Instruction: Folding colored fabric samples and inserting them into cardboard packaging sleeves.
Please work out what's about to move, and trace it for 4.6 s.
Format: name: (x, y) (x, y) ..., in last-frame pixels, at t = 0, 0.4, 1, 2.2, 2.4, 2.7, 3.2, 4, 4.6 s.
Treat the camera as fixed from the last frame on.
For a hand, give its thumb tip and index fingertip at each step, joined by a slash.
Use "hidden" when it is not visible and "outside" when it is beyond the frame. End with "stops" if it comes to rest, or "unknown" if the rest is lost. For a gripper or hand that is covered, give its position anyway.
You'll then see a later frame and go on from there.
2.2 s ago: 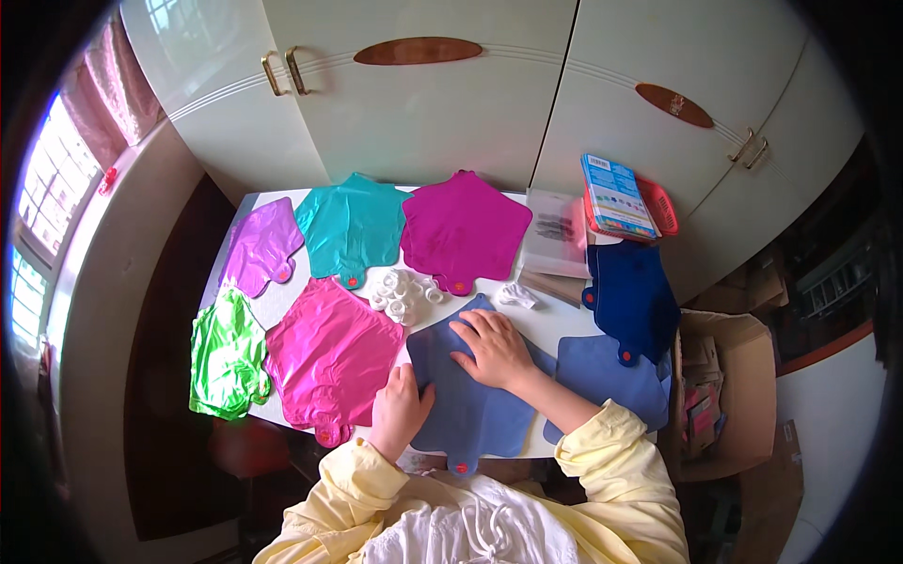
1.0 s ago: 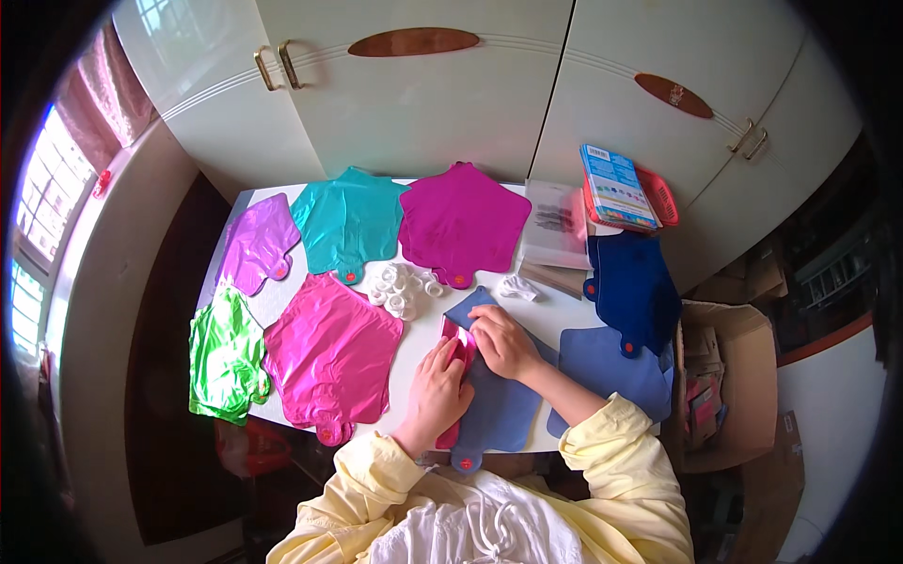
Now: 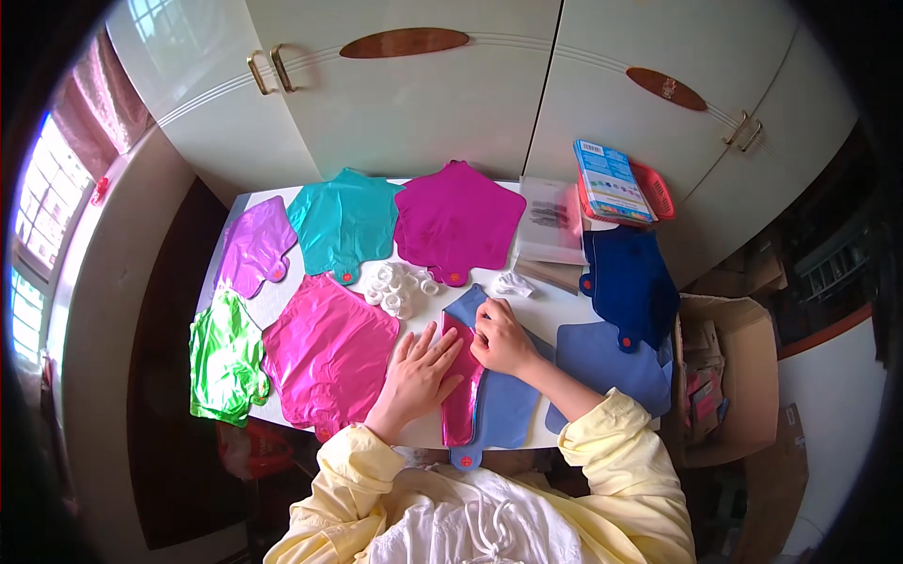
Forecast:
left hand: (459, 378)/(460, 339) (462, 378)/(462, 339) (454, 366)/(458, 334) (451, 444)/(448, 368) (463, 435)/(453, 372) (435, 353)/(441, 327) (453, 371)/(456, 330) (467, 424)/(489, 354) unknown
right hand: (479, 337)/(483, 335) (478, 337)/(481, 331) (470, 383)/(473, 345) (467, 430)/(474, 345) (479, 430)/(476, 343) (481, 432)/(476, 345) (481, 432)/(476, 345) (504, 338)/(515, 307) (518, 339)/(527, 321)

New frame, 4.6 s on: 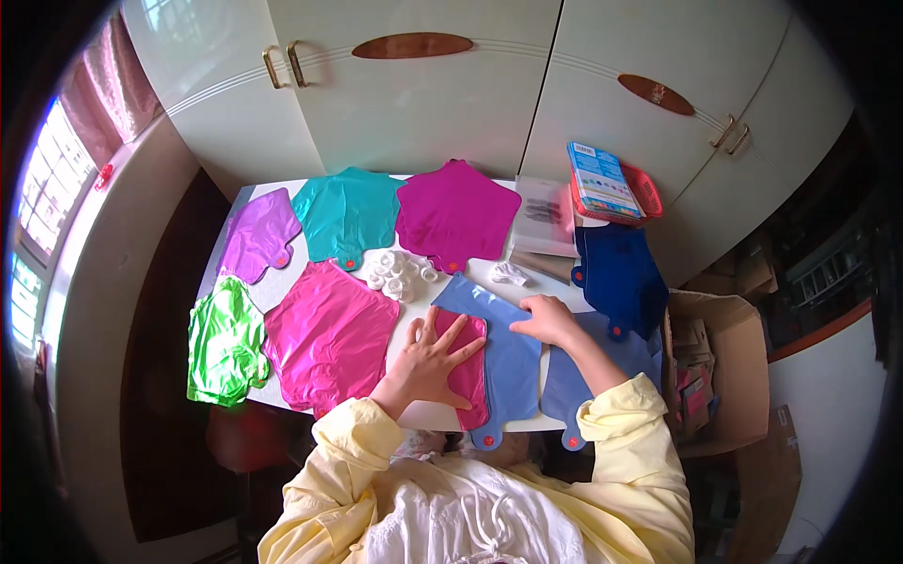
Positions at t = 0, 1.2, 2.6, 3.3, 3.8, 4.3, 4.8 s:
pink and blue foil sheets: (490, 358) (479, 355) (475, 353) stops
right hand: (513, 328)/(522, 312) (494, 379)/(522, 335) (477, 397)/(480, 367) (481, 400)/(475, 371) (482, 400)/(474, 373) unknown

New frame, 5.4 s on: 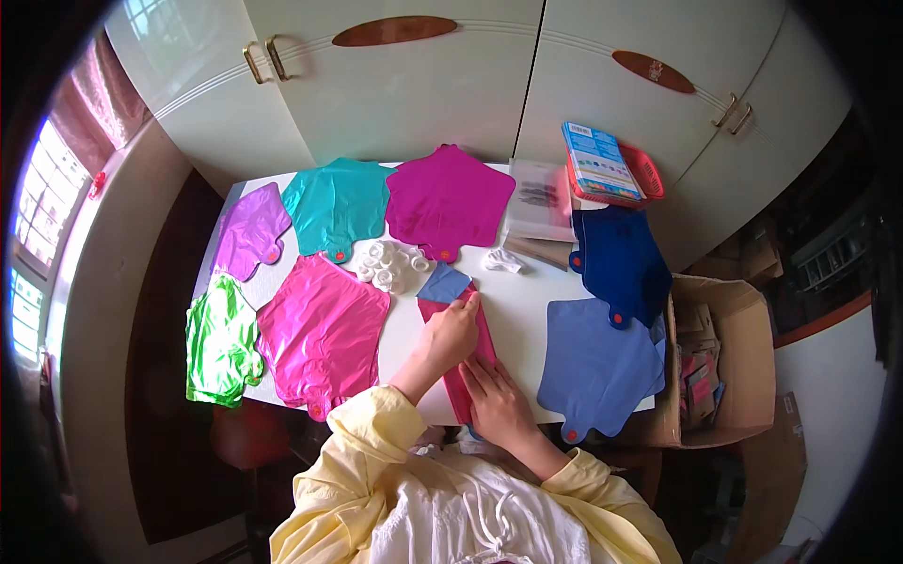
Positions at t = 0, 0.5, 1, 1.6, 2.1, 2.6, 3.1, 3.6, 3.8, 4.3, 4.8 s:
left hand: (467, 322)/(472, 295) (438, 320)/(431, 319) (437, 319)/(432, 314) (462, 325)/(472, 298) (467, 311)/(469, 279) (472, 312)/(473, 277) (472, 313)/(471, 283) (469, 311)/(470, 279) (468, 308)/(470, 278) (476, 308)/(470, 277) (480, 306)/(469, 279)
right hand: (473, 396)/(467, 366) (476, 396)/(466, 366) (476, 396)/(466, 366) (474, 398)/(464, 366) (486, 415)/(477, 387) (501, 314)/(501, 308) (491, 308)/(499, 301) (494, 365)/(514, 349) (498, 384)/(522, 369) (499, 413)/(487, 389) (477, 388)/(472, 372)

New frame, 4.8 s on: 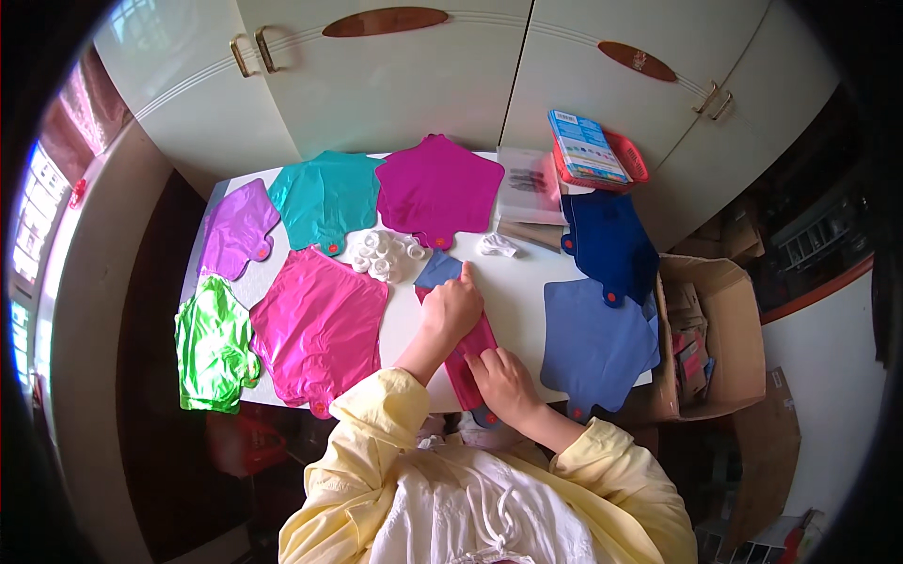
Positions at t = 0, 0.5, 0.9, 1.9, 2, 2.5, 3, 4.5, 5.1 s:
pink and blue foil sheets: (466, 341) (464, 333) (463, 332) (460, 332) (461, 331) (460, 333) (467, 344) (487, 377) (485, 379)
left hand: (476, 291)/(463, 265) (442, 302)/(414, 261) (446, 341)/(416, 276) (448, 344)/(429, 339) (448, 344)/(429, 339) (449, 345)/(430, 342) (449, 348)/(443, 343) (435, 371)/(452, 352) (436, 414)/(443, 393)
right hand: (480, 373)/(474, 357) (480, 371)/(471, 349) (478, 372)/(466, 352) (476, 370)/(465, 351) (480, 362)/(474, 343) (480, 360)/(482, 336) (482, 358)/(484, 336) (500, 341)/(476, 333) (490, 360)/(465, 354)

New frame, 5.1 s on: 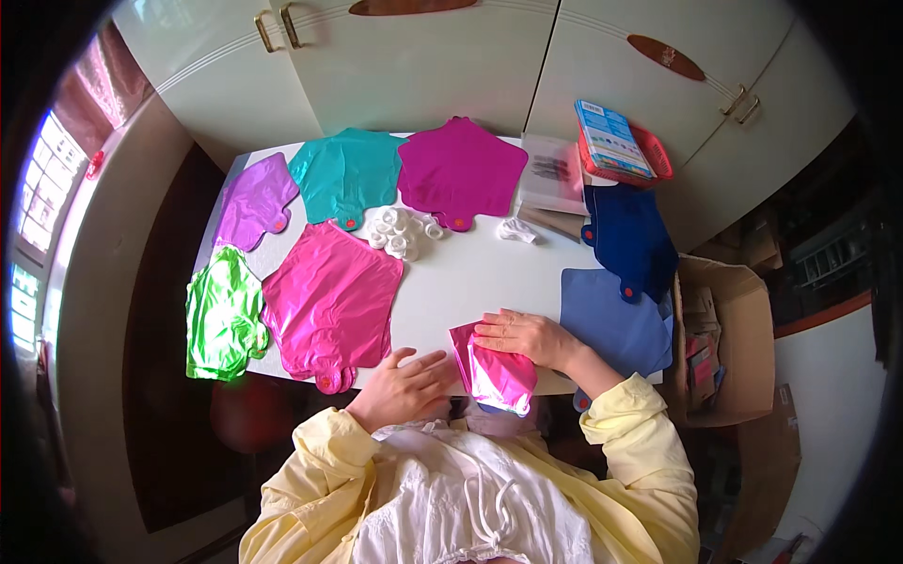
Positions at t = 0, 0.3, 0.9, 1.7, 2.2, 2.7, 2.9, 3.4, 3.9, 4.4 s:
pink and blue foil sheets: (495, 365) (494, 365) (492, 367) (491, 367) (493, 374) (491, 392) (485, 358) (471, 353) stops
left hand: (442, 397)/(451, 376) (449, 408)/(458, 385) (456, 413)/(459, 393) (450, 391)/(465, 358) (452, 398)/(474, 374) (452, 395)/(468, 386) (447, 374)/(448, 364) (440, 365)/(442, 362) (443, 367)/(436, 369) (441, 370)/(435, 372)
right hand: (501, 346)/(477, 339) (501, 348)/(475, 343) (499, 352)/(473, 352) (497, 353)/(472, 351) (504, 368)/(474, 358) (502, 392)/(472, 371) (503, 367)/(505, 351) (508, 351)/(492, 354) (505, 341)/(502, 339) (488, 358)/(497, 351)

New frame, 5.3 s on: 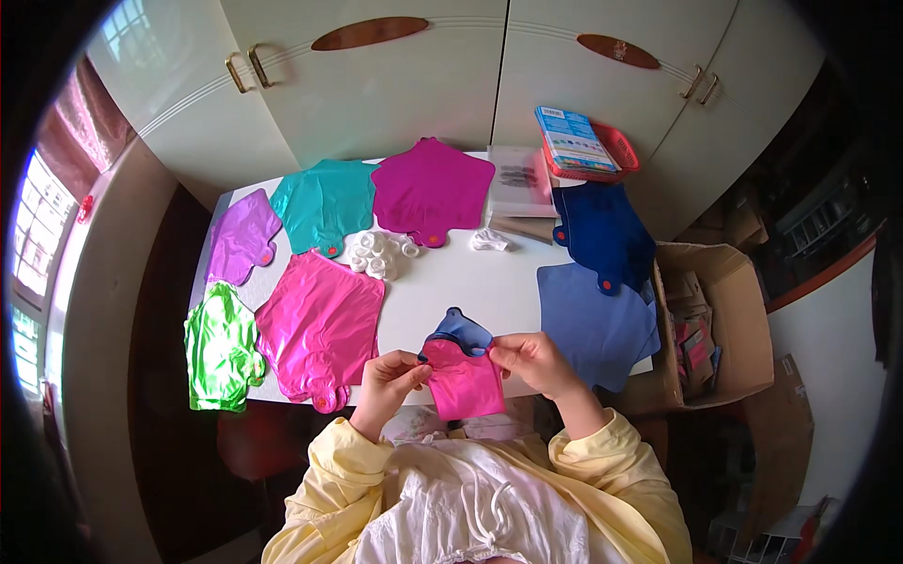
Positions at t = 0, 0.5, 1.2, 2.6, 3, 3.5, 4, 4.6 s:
pink and blue foil sheets: (463, 369) (465, 366) (465, 354) (482, 353) (475, 355) stops
left hand: (426, 368)/(424, 366) (430, 371)/(426, 368) (436, 349)/(432, 345) (450, 362)/(452, 355) (449, 365)/(451, 357) (442, 372)/(448, 361) (451, 386)/(444, 344) (493, 217)/(490, 217)
right hand: (488, 353)/(481, 352) (490, 344)/(487, 338) (485, 337)/(489, 330) (497, 317)/(491, 316) (485, 350)/(476, 327) (483, 354)/(477, 336) (479, 370)/(477, 336) (460, 394)/(470, 348)

